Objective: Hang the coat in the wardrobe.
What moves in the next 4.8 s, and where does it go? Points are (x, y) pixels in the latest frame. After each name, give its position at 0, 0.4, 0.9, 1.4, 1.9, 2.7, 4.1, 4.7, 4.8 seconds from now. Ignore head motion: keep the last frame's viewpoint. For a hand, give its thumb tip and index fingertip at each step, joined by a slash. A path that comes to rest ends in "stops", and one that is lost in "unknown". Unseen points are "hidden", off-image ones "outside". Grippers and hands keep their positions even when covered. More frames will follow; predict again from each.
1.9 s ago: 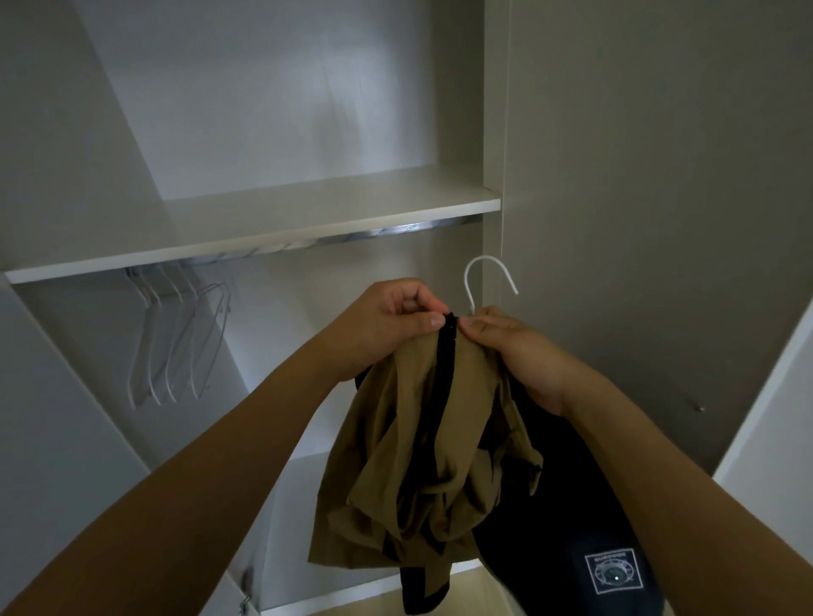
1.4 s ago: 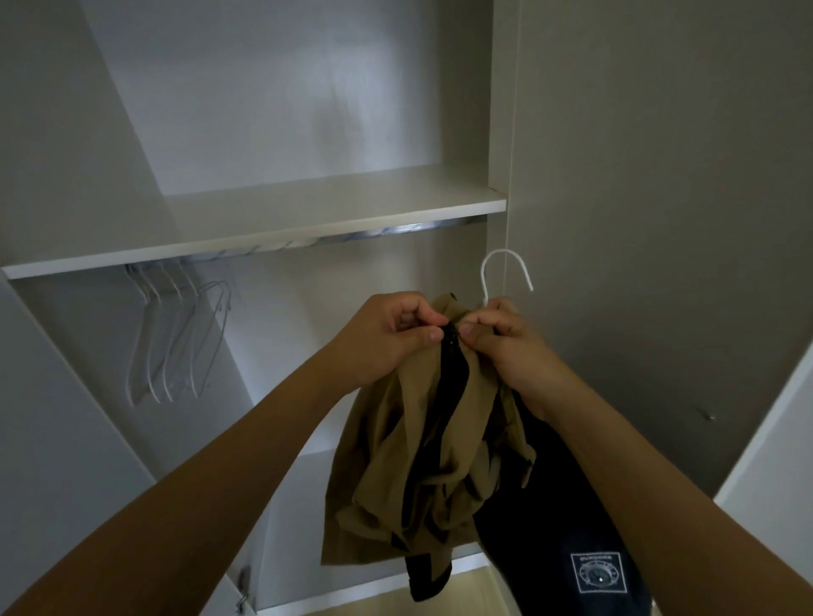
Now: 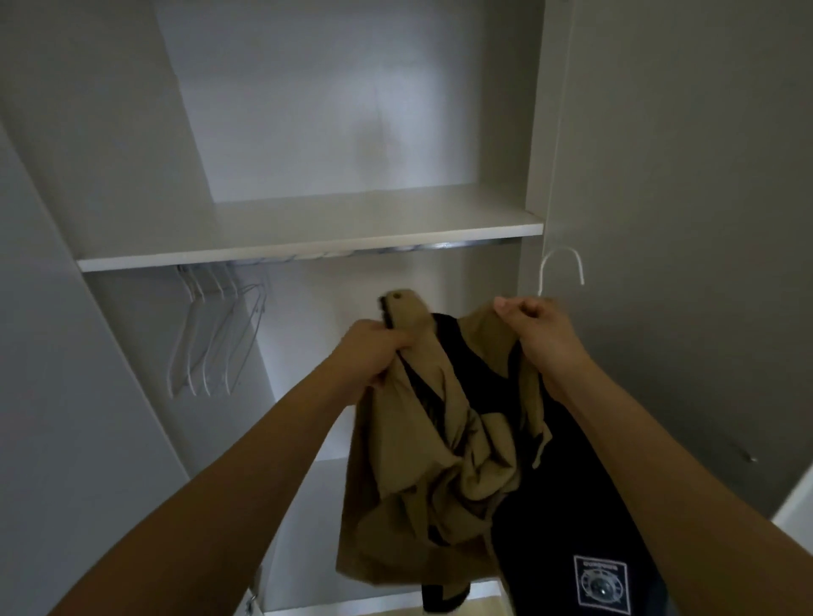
tan and black coat: (483, 457) (469, 474) (462, 470) (459, 466) (460, 464) (447, 428) (366, 438) (352, 469) (349, 469)
white wire hanger: (540, 291) (494, 333) (479, 341) (482, 315) (467, 314) (432, 263) (415, 284) (347, 309) (345, 306)
left hand: (416, 339)/(413, 346) (413, 324)/(417, 332) (403, 316)/(413, 330) (390, 325)/(368, 324) (404, 339)/(396, 358) (349, 369)/(364, 369) (295, 393)/(280, 384) (282, 378)/(296, 359) (286, 377)/(288, 357)
right hand: (494, 298)/(489, 314) (448, 360)/(449, 374) (443, 375)/(447, 394) (454, 342)/(458, 362) (445, 348)/(451, 367) (403, 297)/(416, 320) (393, 320)/(371, 327) (299, 322)/(304, 357) (291, 329)/(317, 363)

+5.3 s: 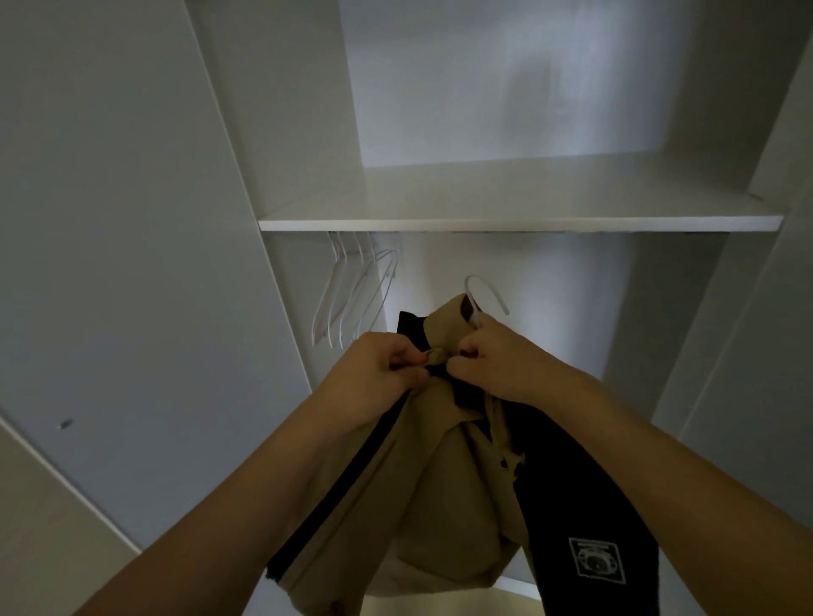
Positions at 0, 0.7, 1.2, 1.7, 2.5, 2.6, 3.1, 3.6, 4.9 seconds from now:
tan and black coat: (470, 470) (392, 450) (340, 446) (348, 458) (287, 476) (300, 471) (264, 443) (257, 446) (375, 405)
white wire hanger: (476, 309) (483, 323) (431, 287) (469, 293) (411, 294) (392, 289) (413, 267) (446, 260) (443, 264)
left hand: (426, 368)/(431, 365) (318, 407)/(309, 421) (384, 355)/(367, 373) (344, 348)/(331, 371) (323, 355)/(304, 342) (358, 361)/(337, 366) (277, 387)/(250, 394) (287, 380)/(262, 405) (398, 328)/(401, 328)
right hand: (444, 363)/(478, 375) (435, 346)/(443, 373) (389, 311)/(398, 340) (426, 315)/(437, 347) (374, 313)/(381, 341) (356, 311)/(368, 344) (369, 292)/(368, 310) (396, 287)/(406, 306) (437, 310)/(432, 310)

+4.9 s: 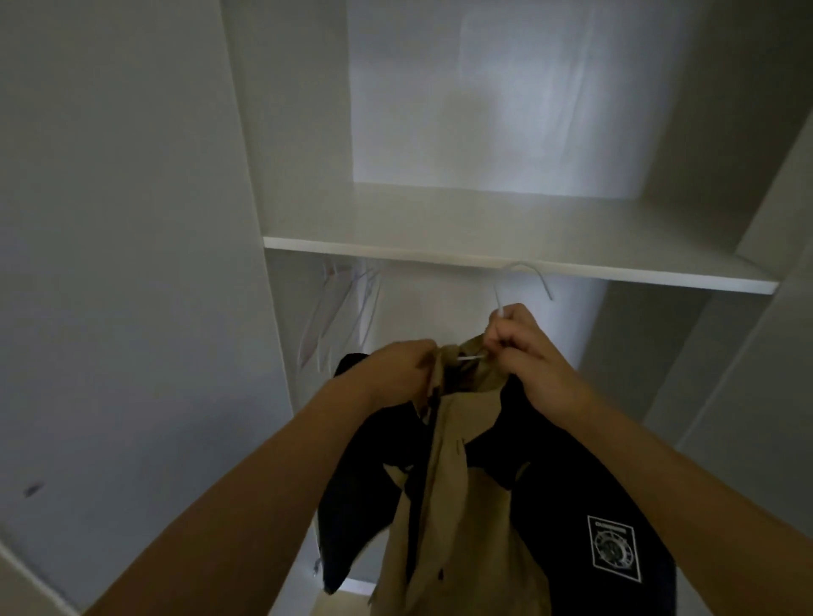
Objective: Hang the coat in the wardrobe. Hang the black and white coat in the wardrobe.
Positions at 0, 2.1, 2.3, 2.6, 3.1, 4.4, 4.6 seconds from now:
tan and black coat: (483, 483) hidden (461, 379) (431, 404) (431, 404) hidden hidden
white wire hanger: (500, 311) hidden (440, 297) (434, 300) (434, 300) hidden hidden

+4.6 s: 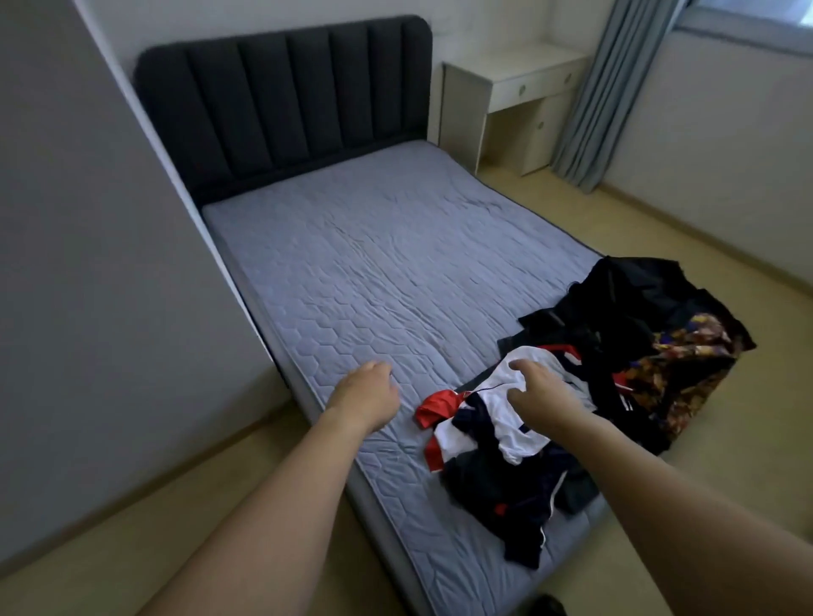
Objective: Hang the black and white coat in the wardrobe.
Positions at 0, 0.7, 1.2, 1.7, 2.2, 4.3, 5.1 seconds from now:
black and white coat: (514, 438) (547, 423) (555, 410) (523, 351) (380, 416) hidden hidden
left hand: (391, 380)/(385, 373) (550, 371)/(549, 364) (546, 371)/(549, 376) (478, 335)/(482, 346) (151, 495)/(23, 447) unknown
right hand: (515, 391)/(512, 362) (599, 380)/(599, 376) (610, 325)/(605, 335) (563, 216)/(559, 213) (233, 338)/(125, 316) unknown

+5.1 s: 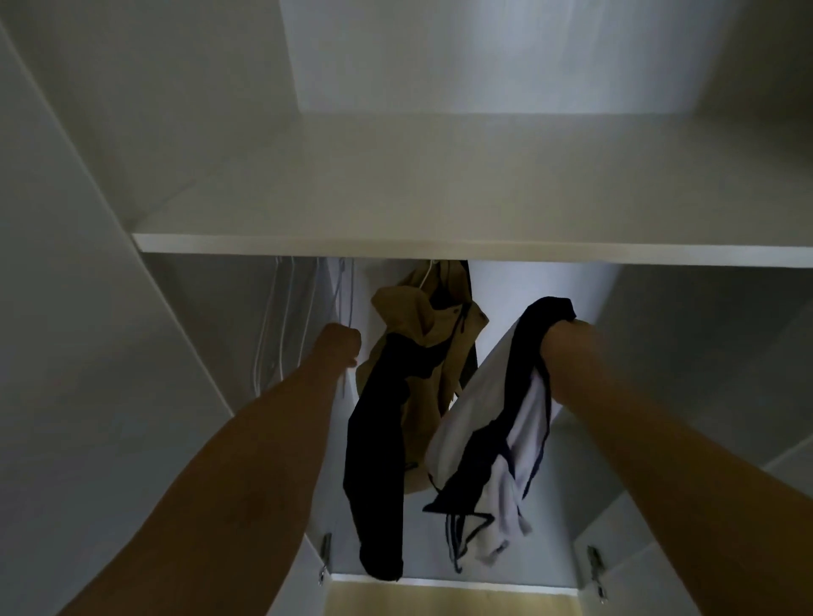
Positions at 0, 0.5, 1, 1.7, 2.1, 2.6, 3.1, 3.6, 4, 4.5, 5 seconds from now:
black and white coat: hidden hidden (581, 581) outside outside outside outside outside outside outside (787, 585)
white wire hanger: hidden (371, 336) outside (708, 445) outside outside outside outside outside outside outside

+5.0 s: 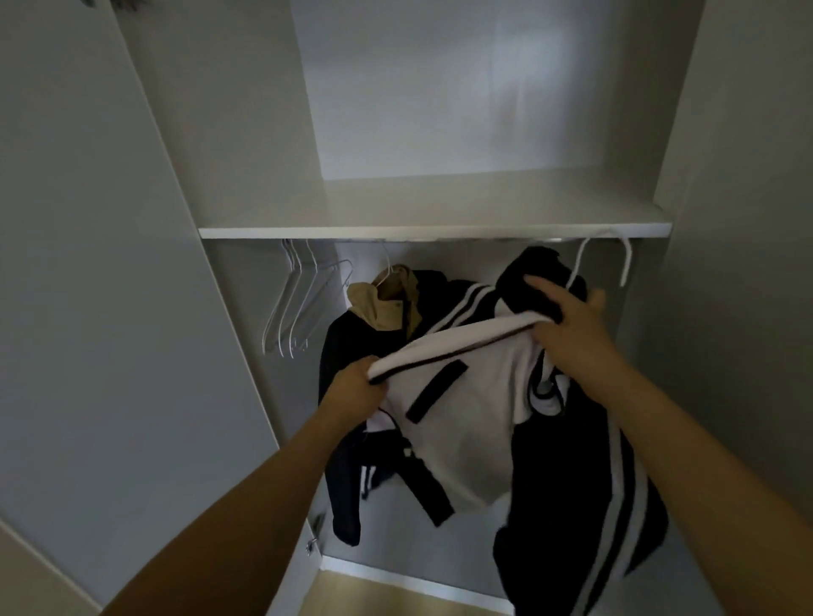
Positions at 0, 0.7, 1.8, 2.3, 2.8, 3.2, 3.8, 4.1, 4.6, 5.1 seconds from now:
black and white coat: (502, 413) (488, 443) (499, 449) (513, 469) (540, 479) (533, 485) (530, 511) (539, 530) (538, 526) (527, 523)
white wire hanger: (569, 282) (510, 337) (567, 361) (574, 398) (593, 385) (580, 386) (579, 404) (587, 418) (575, 419) (559, 419)
left hand: (380, 381)/(384, 373) (459, 344)/(461, 319) (427, 353)/(437, 355) (466, 350)/(497, 349) (513, 346)/(542, 357) (508, 346)/(523, 343) (498, 419)/(513, 415) (522, 412)/(515, 409) (518, 405)/(527, 398) (522, 419)/(533, 413)
right hand: (538, 313)/(519, 290) (482, 364)/(488, 364) (546, 387)/(536, 365) (549, 409)/(550, 399) (551, 400)/(541, 386) (536, 397)/(546, 390) (561, 424)/(550, 423) (567, 425)/(560, 428) (560, 426)/(548, 439) (540, 433)/(532, 445)

